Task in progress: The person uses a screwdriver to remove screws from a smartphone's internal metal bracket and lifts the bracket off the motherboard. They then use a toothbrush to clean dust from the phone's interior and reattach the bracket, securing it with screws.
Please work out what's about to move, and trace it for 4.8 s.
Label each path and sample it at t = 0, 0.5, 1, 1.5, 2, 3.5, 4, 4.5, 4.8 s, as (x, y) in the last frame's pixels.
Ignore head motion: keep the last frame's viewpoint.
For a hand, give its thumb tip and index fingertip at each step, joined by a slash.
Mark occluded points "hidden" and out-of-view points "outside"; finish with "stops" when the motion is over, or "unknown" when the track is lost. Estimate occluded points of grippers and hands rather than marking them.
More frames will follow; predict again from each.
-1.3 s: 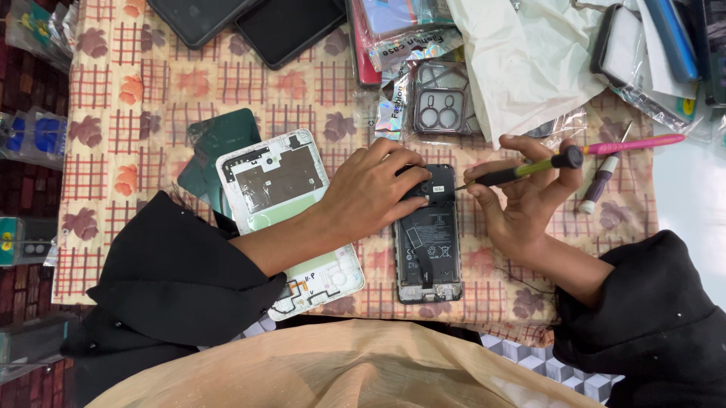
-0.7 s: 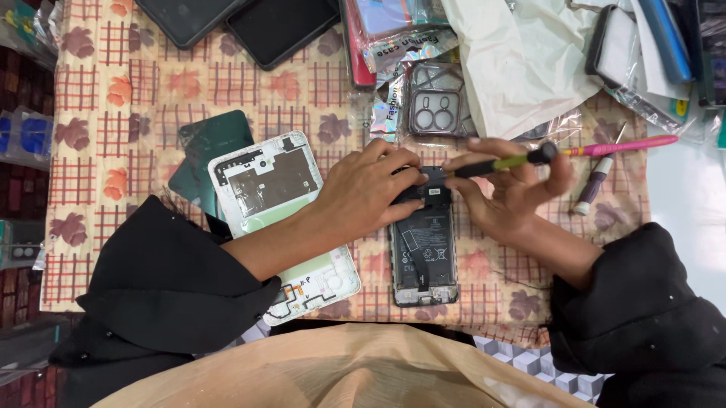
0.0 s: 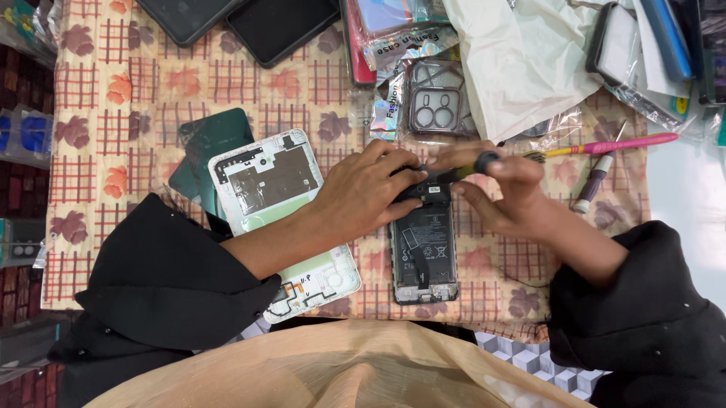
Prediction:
black and yellow-green screwdriver: (463, 171) (463, 170) (469, 177) (460, 157) (464, 176) (467, 161) (468, 159) (481, 174) (540, 223)
left hand: (417, 207)/(419, 176) (415, 208)/(421, 176) (414, 205)/(421, 173) (412, 208)/(415, 175) (413, 205)/(418, 169) (398, 206)/(412, 170) (399, 215)/(400, 190) (401, 208)/(407, 177) (399, 200)/(411, 168)
right hand: (452, 184)/(487, 164) (448, 183)/(485, 161) (437, 197)/(487, 169) (441, 185)/(480, 147) (432, 187)/(488, 152) (446, 187)/(491, 144) (453, 176)/(494, 153) (465, 189)/(502, 170) (542, 214)/(509, 209)

